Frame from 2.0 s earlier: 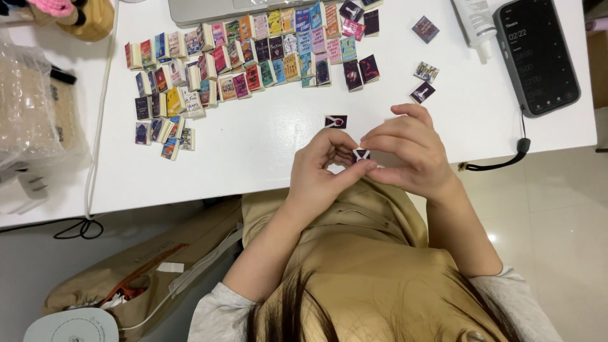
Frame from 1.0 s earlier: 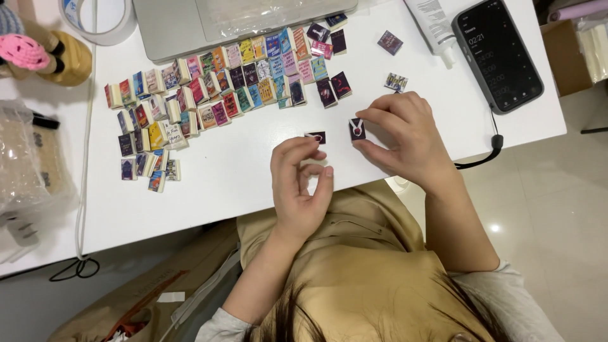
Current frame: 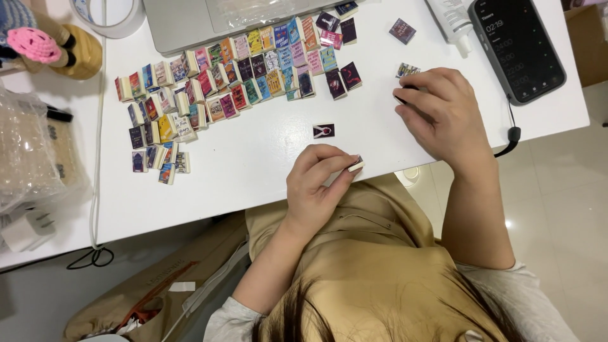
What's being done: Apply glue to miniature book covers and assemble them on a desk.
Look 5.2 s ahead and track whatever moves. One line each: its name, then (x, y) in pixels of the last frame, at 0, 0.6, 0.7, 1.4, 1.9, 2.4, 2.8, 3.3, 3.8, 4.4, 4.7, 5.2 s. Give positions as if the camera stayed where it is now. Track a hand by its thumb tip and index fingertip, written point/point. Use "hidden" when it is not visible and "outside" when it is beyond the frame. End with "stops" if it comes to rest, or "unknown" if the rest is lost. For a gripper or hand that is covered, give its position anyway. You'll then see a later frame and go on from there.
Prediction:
dark miniature book with white ribbon and red motif: (355, 164) (352, 159) (354, 160) (359, 160) (361, 161) (362, 164) (354, 162) (354, 160) (360, 165) (366, 175) (363, 176) (365, 181)
dark miniature book with white chess piece: (400, 97) (400, 97) (400, 97) (400, 97) (400, 97) (400, 97) (400, 97) (400, 97) (408, 140) (387, 181) stops
left hand: (354, 165)/(355, 156) (357, 165)/(343, 157) (357, 165)/(343, 157) (360, 166)/(361, 162) (361, 166)/(361, 162) (364, 168)/(362, 157) (354, 172)/(342, 147) (356, 167)/(344, 147) (360, 169)/(356, 146) (376, 181)/(376, 159) (374, 180)/(376, 163) (381, 187)/(382, 174)
right hand: (397, 100)/(395, 93) (394, 104)/(394, 93) (394, 103)/(395, 93) (366, 162)/(362, 152) (370, 157)/(363, 154) (383, 147)/(375, 146) (398, 138)/(399, 136) (395, 111)/(423, 88) (405, 158)/(437, 117) (393, 189)/(392, 169) (393, 190)/(388, 176) (397, 186)/(389, 177)

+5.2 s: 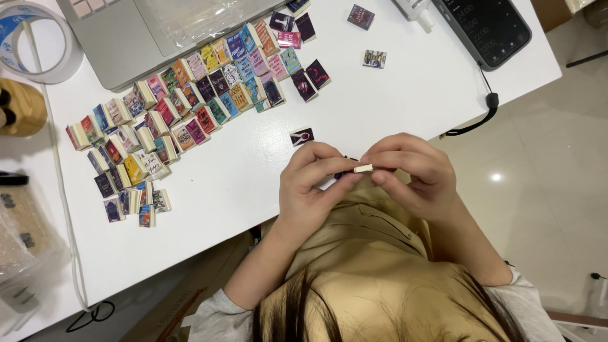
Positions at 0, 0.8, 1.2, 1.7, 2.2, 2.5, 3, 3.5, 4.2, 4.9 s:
dark miniature book with white ribbon and red motif: (342, 172) (350, 170) (354, 169) (348, 173) (342, 177) (346, 179) (346, 177) (347, 175) (357, 187) (349, 171)
dark miniature book with white chess piece: (363, 169) (370, 173) (371, 168) (363, 174) (366, 173) (371, 174) (375, 176) (362, 171) (363, 171) (366, 147)
right hand: (374, 170)/(365, 163) (384, 180)/(379, 185) (380, 181)/(373, 185) (369, 180)/(370, 193) (359, 183)/(376, 150) (366, 178)/(373, 170) (369, 179)/(378, 169) (367, 172)/(375, 170) (363, 176)/(374, 163) (373, 153)/(372, 143)

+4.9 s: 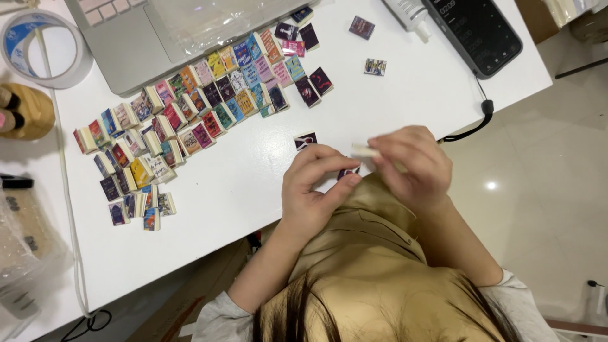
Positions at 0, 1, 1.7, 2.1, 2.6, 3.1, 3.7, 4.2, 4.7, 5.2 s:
dark miniature book with white ribbon and red motif: (349, 173) hidden hidden hidden (355, 168) (359, 159) (344, 159) stops
dark miniature book with white chess piece: (364, 151) (342, 113) stops
gray and yellow patterned miniature book: (374, 67) (388, 71) (386, 90) (373, 95) (358, 102) stops
mauve miniature book with lettering: (361, 27) (361, 27) (361, 27) (361, 27) (361, 30) (362, 65) (357, 177) (353, 188) (351, 182) (343, 179)
left hand: (358, 177)/(356, 161) (354, 161)/(361, 154) (357, 160)/(362, 154) (358, 163)/(364, 158) (362, 170)/(364, 159) (369, 175)/(364, 153) (362, 190)/(348, 178) (346, 198)/(345, 193) (348, 194)/(342, 186) (329, 176)/(335, 176)
right hand: (371, 156)/(370, 146) (402, 69)/(395, 63) (391, 96)/(390, 76) (393, 91)/(379, 78) (380, 56)/(362, 51) (362, 85)/(357, 49) (353, 185)/(357, 170) (347, 189)/(354, 187) (346, 190)/(352, 179) (343, 186)/(345, 162)

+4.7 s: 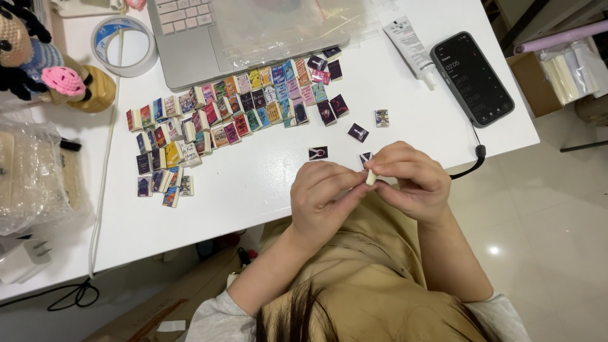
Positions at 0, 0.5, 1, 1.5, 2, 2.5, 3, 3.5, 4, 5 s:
mauve miniature book with lettering: (371, 177) (363, 177) (355, 180) (352, 181) (349, 172) (336, 171) (324, 160) hidden hidden (276, 123)
orange-yellow miniature book with lettering: (274, 113) (274, 113) (274, 113) (274, 113) (274, 113) (274, 113) (274, 113) (292, 125) (300, 124) (293, 122)
left hand: (369, 184)/(365, 175) (352, 169)/(358, 170) (342, 174)/(348, 164) (338, 167)/(341, 168) (349, 183)/(343, 157) (340, 182)/(332, 156) (330, 167)/(310, 137) (259, 143)/(256, 129) (277, 126)/(281, 121) (283, 136)/(280, 126)
right hand: (366, 183)/(374, 170) (363, 181)/(369, 158) (353, 186)/(360, 163) (349, 198)/(353, 169) (350, 181)/(354, 159) (337, 176)/(336, 163) (330, 174)/(322, 150) (287, 135)/(280, 124) (299, 127)/(296, 119) (292, 123)/(297, 119)

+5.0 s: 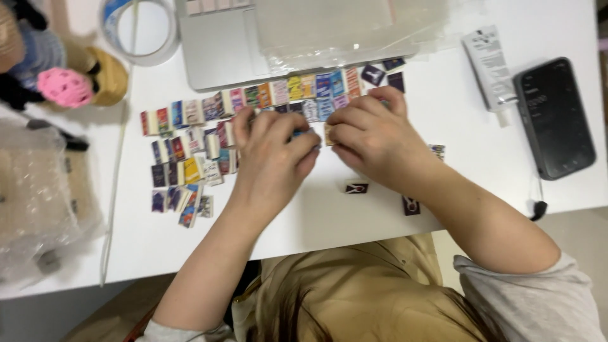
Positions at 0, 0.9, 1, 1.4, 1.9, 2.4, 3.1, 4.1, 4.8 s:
dark miniature book with white ribbon and red motif: (356, 188) (356, 188) (356, 188) (356, 188) (356, 188) (356, 188) (356, 188) hidden (358, 172)
mauve miniature book with lettering: (310, 139) (319, 125) (318, 123) (319, 127) hidden hidden (310, 118) stops
dark miniature book with white chess piece: (372, 75) (372, 75) (372, 75) (372, 75) (377, 59) (428, 59) (386, 181) (410, 156) (405, 151)
orange-yellow miniature book with lettering: (329, 135) (330, 125) (330, 125) stops
left hand: (315, 154)/(315, 144) (319, 138)/(317, 131) (317, 138)/(317, 130) (327, 137)/(324, 130) (337, 136)/(329, 139) (333, 134)/(332, 135) (376, 196)/(376, 177) (365, 178)/(361, 179) (366, 182)/(359, 169)
right hand: (329, 142)/(337, 139) (334, 137)/(328, 132) (333, 137)/(328, 134) (402, 62)/(399, 61) (375, 66)/(383, 67) (440, 64)/(443, 65) (377, 187)/(400, 169) (417, 164)/(401, 145) (404, 171)/(402, 142)

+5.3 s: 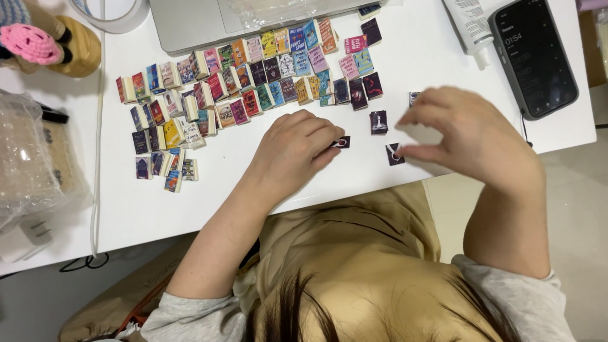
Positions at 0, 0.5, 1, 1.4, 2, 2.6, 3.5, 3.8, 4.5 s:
dark miniature book with white ribbon and red motif: (395, 154) (396, 166) (392, 170) (386, 161) (387, 143) hidden hidden (397, 146) (397, 146)
dark miniature book with white ribbon and red motif: (340, 143) (352, 152) (352, 155) (352, 156) (368, 157) (365, 154) (361, 165) (362, 168) (350, 179)
left hand: (339, 150)/(339, 137) (353, 167)/(357, 146) (353, 164)/(360, 143) (349, 162)/(358, 138) (354, 162)/(355, 142) (357, 157)/(353, 152) (351, 171)/(357, 149) (350, 177)/(357, 161) (353, 182)/(358, 176)
right hand: (401, 156)/(404, 129) (395, 179)/(398, 152) (387, 186)/(390, 163) (383, 170)/(389, 143) (387, 151)/(394, 129) (375, 172)/(378, 145) (367, 179)/(366, 147) (367, 175)/(369, 164) (352, 184)/(354, 179)

